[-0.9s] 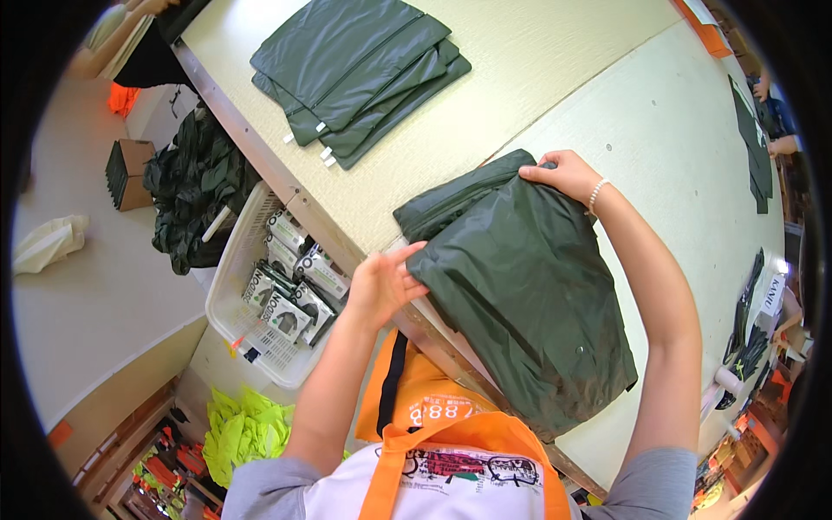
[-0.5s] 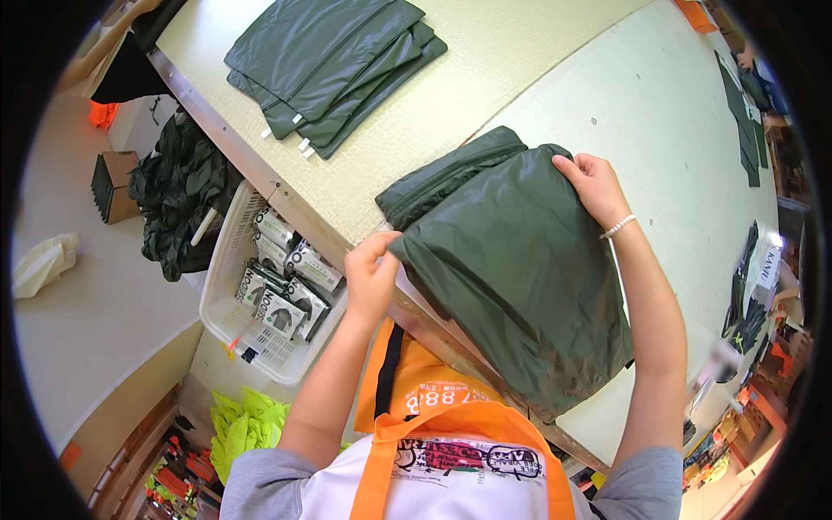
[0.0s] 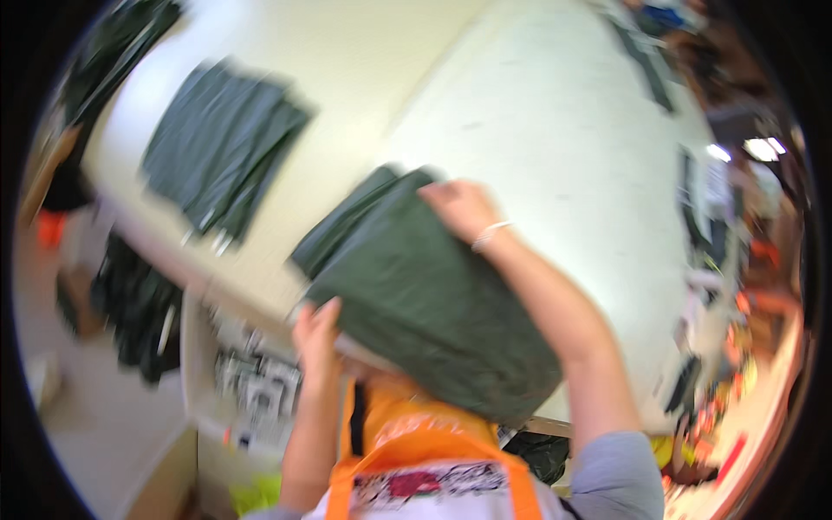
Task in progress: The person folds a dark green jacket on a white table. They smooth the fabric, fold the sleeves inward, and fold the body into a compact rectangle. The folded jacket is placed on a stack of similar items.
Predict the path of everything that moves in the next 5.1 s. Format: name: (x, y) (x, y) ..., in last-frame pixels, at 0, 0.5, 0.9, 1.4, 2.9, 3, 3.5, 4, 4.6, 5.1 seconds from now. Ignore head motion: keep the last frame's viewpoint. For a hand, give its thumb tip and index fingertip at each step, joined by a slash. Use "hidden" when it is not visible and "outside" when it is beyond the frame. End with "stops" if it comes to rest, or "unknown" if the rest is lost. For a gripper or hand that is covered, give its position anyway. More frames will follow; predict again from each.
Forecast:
dark green jacket: (422, 296) (460, 314) (464, 320) (466, 312) (476, 313) (480, 319) (485, 309) (486, 311) (493, 329) (516, 348)
left hand: (332, 303)/(327, 299) (334, 320)/(306, 305) (407, 306)/(398, 255) (403, 290)/(399, 242) (504, 326)/(517, 302) (504, 325)/(517, 301) unknown
right hand: (423, 192)/(440, 204) (415, 200)/(415, 174) (403, 205)/(418, 171) (470, 267)/(493, 226) (556, 379)/(565, 364) (563, 382)/(577, 365) (494, 223)/(501, 230) (545, 322)/(546, 326) (507, 308)/(534, 273) (657, 378)/(669, 364)

